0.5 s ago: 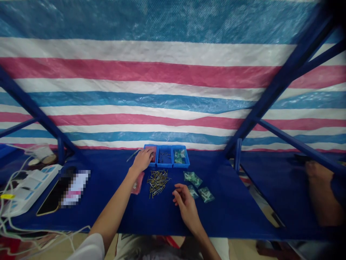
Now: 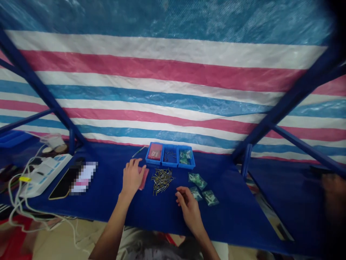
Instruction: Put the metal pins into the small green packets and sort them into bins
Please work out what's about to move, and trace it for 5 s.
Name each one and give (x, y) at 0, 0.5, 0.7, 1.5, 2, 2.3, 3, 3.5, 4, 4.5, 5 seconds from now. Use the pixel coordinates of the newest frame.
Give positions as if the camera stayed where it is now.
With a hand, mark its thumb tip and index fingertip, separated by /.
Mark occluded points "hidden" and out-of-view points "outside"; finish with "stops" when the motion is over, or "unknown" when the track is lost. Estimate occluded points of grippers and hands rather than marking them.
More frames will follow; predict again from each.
pink packet of pins: (143, 178) (137, 178) (137, 178) (161, 199) (158, 193) (161, 200) (168, 194) (167, 191) (174, 190) (169, 194) (173, 195)
left hand: (144, 165)/(142, 159) (138, 175)/(135, 169) (140, 176)/(135, 169) (156, 184)/(158, 178) (162, 189)/(164, 188) (166, 191)/(162, 204) (161, 190)/(163, 176) (167, 190)/(166, 192) (155, 183)/(164, 197) (166, 189)/(167, 192) (160, 187)/(162, 185)
right hand: (178, 192)/(177, 190) (176, 193)/(175, 191) (176, 193)/(175, 191) (174, 187)/(175, 184) (178, 184)/(174, 183) (170, 198)/(168, 183) (173, 190)/(179, 184) (184, 183)/(182, 184) (177, 189)/(175, 192) (182, 186)/(181, 182) (176, 190)/(177, 186)

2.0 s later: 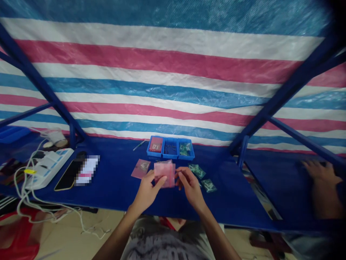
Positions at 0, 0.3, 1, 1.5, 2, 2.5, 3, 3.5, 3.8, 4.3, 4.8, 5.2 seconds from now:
pink packet of pins: (165, 174) (167, 181) (173, 177) (171, 175) (177, 174) (172, 178) (176, 179) (171, 178) (175, 175) (173, 179) (174, 179) (173, 182)
left hand: (165, 177)/(167, 177) (168, 179)/(164, 191) (164, 179)/(165, 166) (169, 178)/(168, 181) (157, 172)/(166, 186) (168, 178)/(168, 181) (162, 177)/(164, 175) (167, 176)/(167, 184) (161, 174)/(164, 190) (168, 177)/(167, 186) (162, 180)/(162, 172) (169, 180)/(168, 189)
right hand: (180, 172)/(176, 172) (172, 186)/(170, 172) (175, 178)/(180, 173) (185, 172)/(184, 173) (179, 177)/(177, 180) (183, 175)/(182, 172) (178, 178)/(178, 175) (177, 181)/(179, 167) (177, 177)/(176, 181) (180, 177)/(181, 168) (175, 180)/(176, 174) (178, 179)/(178, 170)

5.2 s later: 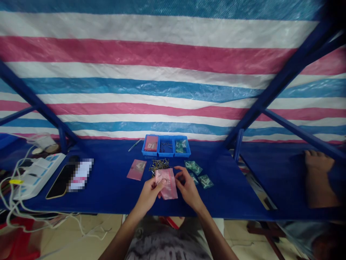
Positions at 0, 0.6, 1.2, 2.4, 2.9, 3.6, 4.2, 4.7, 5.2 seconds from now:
pink packet of pins: (167, 183) (168, 181) (166, 184) (165, 179) (165, 174) (152, 143) stops
left hand: (165, 179)/(164, 188) (156, 183)/(160, 171) (164, 181)/(164, 189) (160, 173)/(161, 168) (163, 173)/(159, 163) (151, 141)/(151, 138) (152, 143)/(156, 141) (151, 158)/(154, 154) (158, 184)/(162, 180)
right hand: (174, 178)/(174, 168) (172, 178)/(173, 182) (175, 182)/(174, 167) (174, 173)/(175, 166) (174, 170)/(173, 170) (178, 178)/(176, 178) (176, 180)/(174, 179) (188, 173)/(187, 172) (184, 179)/(185, 174)

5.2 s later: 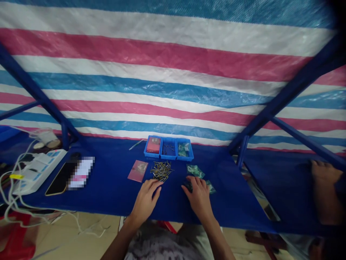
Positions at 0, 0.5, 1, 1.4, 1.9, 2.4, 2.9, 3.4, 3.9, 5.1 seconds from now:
pink packet of pins: (138, 171) (138, 171) (140, 172) (141, 177) (155, 197) (170, 195) (174, 194) (172, 199) (170, 208) (166, 201)
small green packet: (189, 183) (181, 182) (182, 184) (182, 184) (185, 184) stops
left hand: (159, 188)/(164, 183) (151, 179)/(154, 175) (141, 169)/(136, 164) (138, 169)/(139, 164) (155, 182)/(155, 177) (160, 189)/(163, 174) (157, 186)/(167, 177) (167, 190)/(174, 183) (169, 187)/(172, 190) (162, 183)/(164, 205)
right hand: (186, 183)/(187, 179) (181, 187)/(178, 181) (182, 186)/(181, 179) (182, 186)/(181, 179) (170, 196)/(163, 183) (174, 187)/(173, 187) (177, 183)/(174, 185) (177, 184)/(181, 175) (175, 194)/(171, 181) (172, 193)/(168, 193)

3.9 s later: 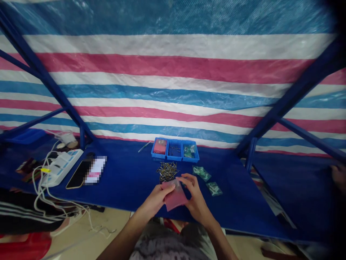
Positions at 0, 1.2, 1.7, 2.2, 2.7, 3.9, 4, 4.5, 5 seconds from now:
pink packet of pins: (175, 195) (171, 192) (173, 195) (172, 198) (175, 187) (177, 183) (178, 183) (173, 183) (174, 185)
left hand: (175, 184)/(177, 189) (168, 181)/(170, 203) (168, 193)/(175, 188) (174, 189)/(175, 196) (168, 192)/(169, 176) (170, 187)/(170, 180) (167, 183)/(171, 181) (171, 185)/(172, 185) (168, 181)/(168, 175)
right hand: (180, 192)/(177, 179) (177, 190)/(174, 190) (176, 185)/(177, 178) (177, 194)/(173, 186) (180, 187)/(184, 179) (180, 187)/(178, 182) (179, 188)/(178, 182) (181, 185)/(179, 179) (181, 188)/(178, 186)

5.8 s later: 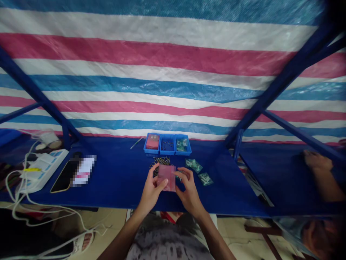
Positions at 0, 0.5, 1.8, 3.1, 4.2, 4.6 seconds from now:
pink packet of pins: (167, 178) (168, 183) (157, 167) (164, 158) (154, 139) (155, 141)
left hand: (167, 179)/(160, 165) (159, 176)/(166, 179) (161, 171)/(159, 165) (158, 160)/(156, 154) (153, 142)/(152, 140) (155, 141)/(158, 138)
right hand: (176, 183)/(173, 175) (173, 179)/(173, 182) (178, 175)/(175, 177) (182, 169)/(177, 164) (191, 178)/(187, 177) (188, 178)/(185, 176)

